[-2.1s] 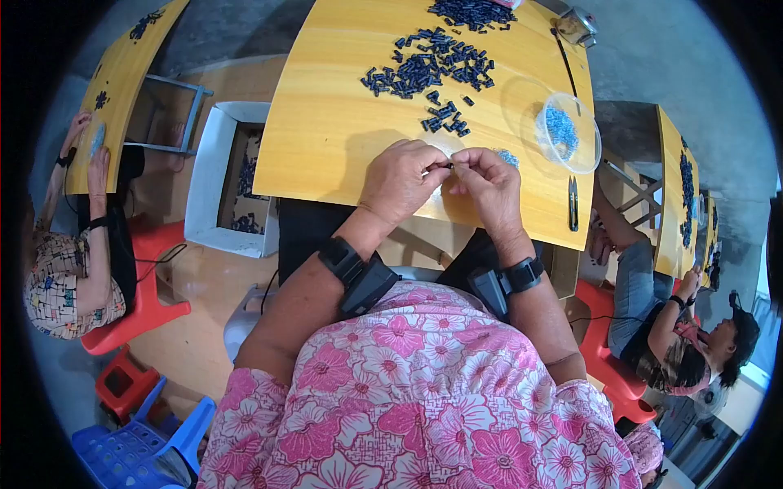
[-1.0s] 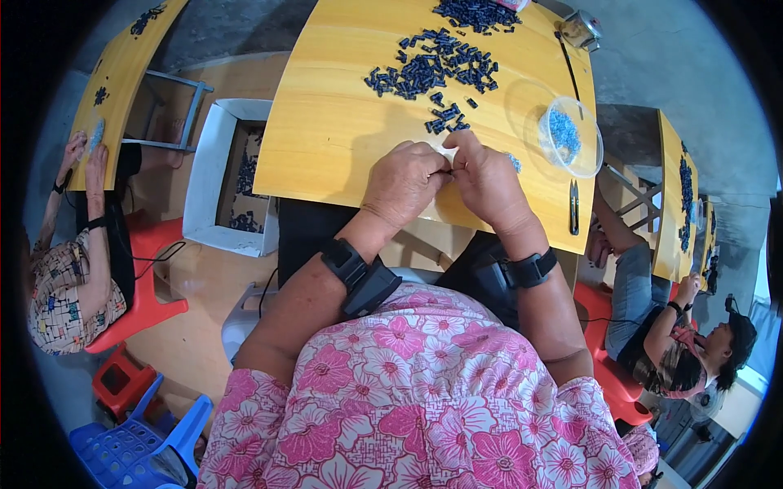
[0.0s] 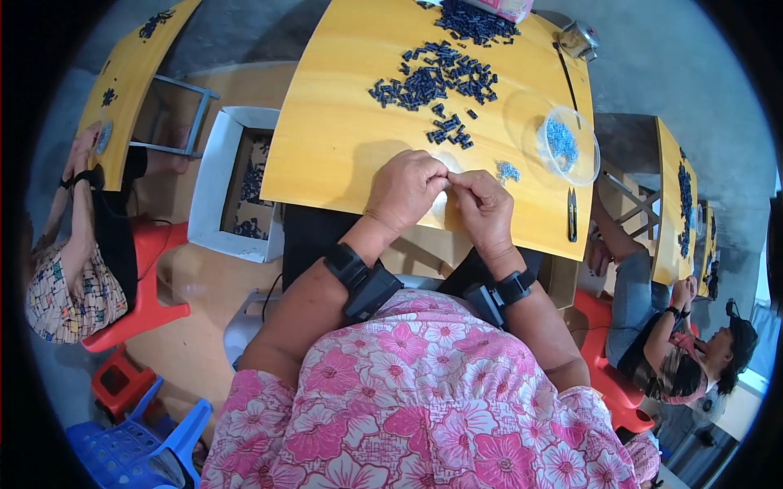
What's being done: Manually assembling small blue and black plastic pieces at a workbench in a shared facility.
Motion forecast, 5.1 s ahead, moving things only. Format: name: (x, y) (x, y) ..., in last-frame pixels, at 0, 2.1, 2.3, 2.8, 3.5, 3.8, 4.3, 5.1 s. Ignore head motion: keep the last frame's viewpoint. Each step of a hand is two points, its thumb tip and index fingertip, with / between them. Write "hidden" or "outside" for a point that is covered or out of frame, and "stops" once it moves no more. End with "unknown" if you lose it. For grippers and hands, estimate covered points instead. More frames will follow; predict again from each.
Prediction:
right hand: (456, 186)/(452, 178) (452, 165)/(449, 160) (451, 169)/(453, 155) (469, 171)/(461, 159) (469, 171)/(460, 167) (468, 173)/(458, 167) (464, 175)/(454, 166) (459, 177)/(451, 168)

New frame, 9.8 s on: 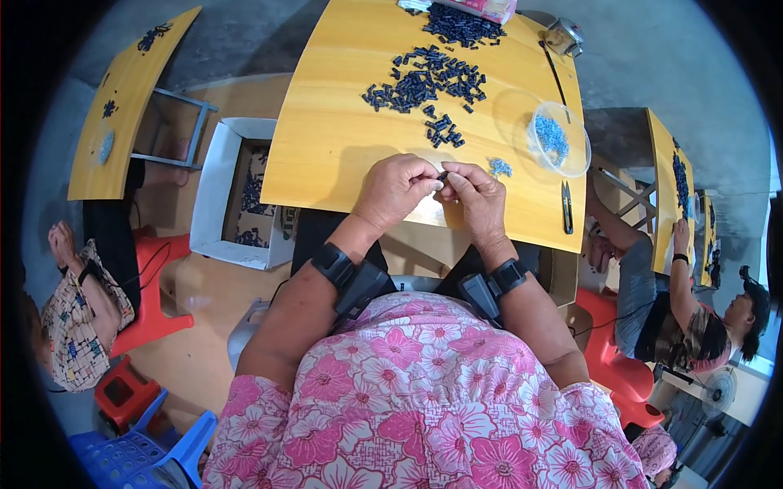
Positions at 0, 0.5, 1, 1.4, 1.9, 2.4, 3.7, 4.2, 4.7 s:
left hand: (434, 183)/(431, 180) (432, 183)/(431, 176) (432, 183)/(434, 177) (432, 181)/(433, 177) (431, 182)/(432, 178) (429, 172)/(429, 168) (444, 193)/(439, 170) (444, 196)/(437, 175) (439, 183)/(441, 164)

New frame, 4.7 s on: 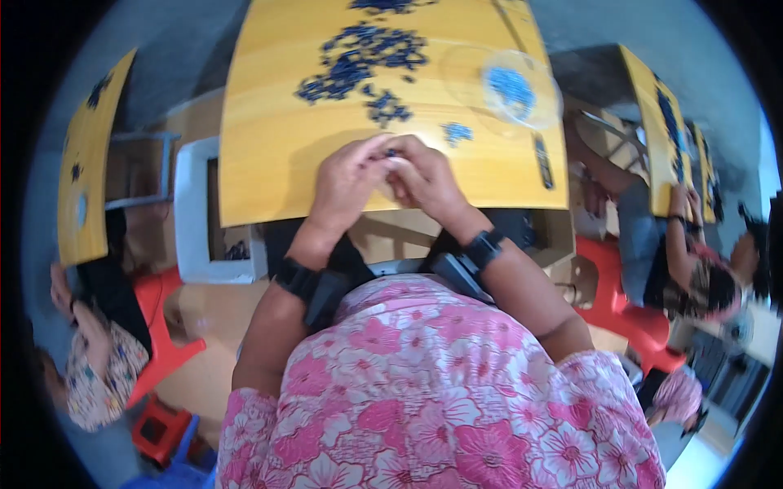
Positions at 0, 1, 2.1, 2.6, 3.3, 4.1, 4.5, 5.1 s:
small black plastic piece: (391, 153) hidden (405, 124) (399, 157) hidden hidden hidden (384, 272)
left hand: (390, 165)/(390, 144) (375, 165)/(376, 160) (380, 167)/(380, 165) (380, 164)/(380, 155) (366, 154)/(371, 144) (365, 155)/(370, 144) (362, 164)/(369, 153) (371, 151)/(374, 143)
right hand: (390, 160)/(387, 157) (546, 187)/(546, 180) (415, 134)/(415, 135) (404, 152)/(401, 144) (452, 209)/(446, 202) (469, 206)/(466, 204) (479, 214)/(475, 210) (416, 262)/(403, 258)

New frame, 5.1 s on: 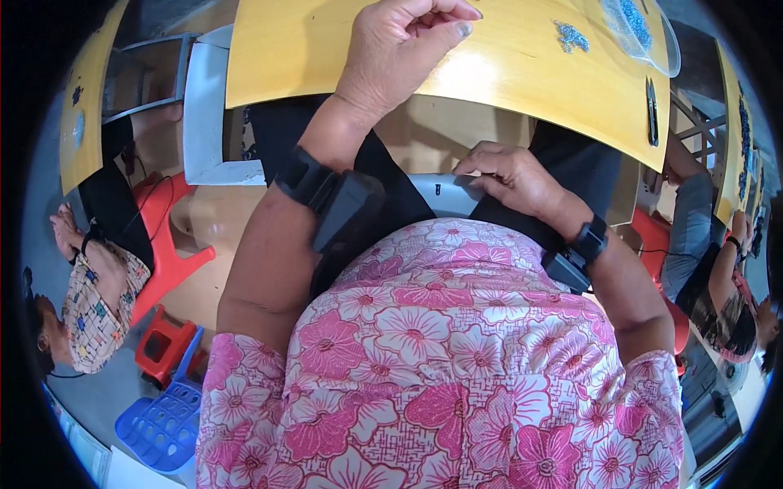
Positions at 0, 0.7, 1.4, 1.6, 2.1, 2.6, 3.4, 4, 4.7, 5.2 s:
small black plastic piece: (438, 188) hidden hidden (528, 83) (523, 74) (522, 74) (521, 71) hidden hidden (509, 63)
small black plastic piece: hidden hidden hidden hidden hidden outside (454, 34) (471, 53) (472, 53) (469, 45)
left hand: (461, 29)/(467, 20) (452, 34)/(456, 26) (444, 41)/(450, 37) (447, 40)/(453, 35) outside outside (448, 35)/(450, 27) (466, 55)/(468, 48) (467, 60)/(471, 44) (468, 53)/(473, 42)
right hand: (480, 185)/(465, 176) (432, 183)/(425, 181) (500, 135)/(496, 134) (544, 90)/(537, 85) (536, 88)/(530, 81) (534, 89)/(529, 82) (527, 80)/(523, 70) (498, 76)/(489, 60) (499, 77)/(488, 61) (503, 71)/(501, 54)

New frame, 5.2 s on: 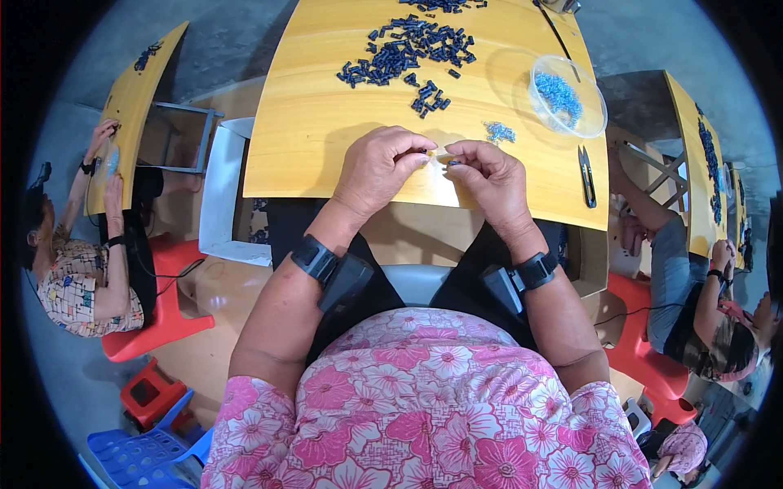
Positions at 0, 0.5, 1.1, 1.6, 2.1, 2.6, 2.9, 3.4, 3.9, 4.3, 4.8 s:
small black plastic piece: (454, 163) (461, 157) (433, 149) (434, 152) (434, 153) (433, 154) hidden hidden hidden hidden hidden
left hand: (422, 158)/(425, 148) (418, 156)/(421, 138) (423, 158)/(422, 133) (425, 159)/(426, 131) (427, 161)/(426, 131) (428, 163)/(427, 132) (426, 164)/(427, 133) (426, 162)/(430, 128) (428, 163)/(430, 129) (426, 158)/(426, 121) (425, 161)/(425, 131)
right hand: (452, 170)/(450, 155) (465, 164)/(460, 156) (436, 150)/(431, 147) (438, 150)/(432, 145) (441, 152)/(432, 143) (441, 156)/(432, 149) (438, 160)/(430, 152) (435, 160)/(421, 148) (442, 151)/(431, 140) (437, 153)/(428, 142) (429, 154)/(430, 149)

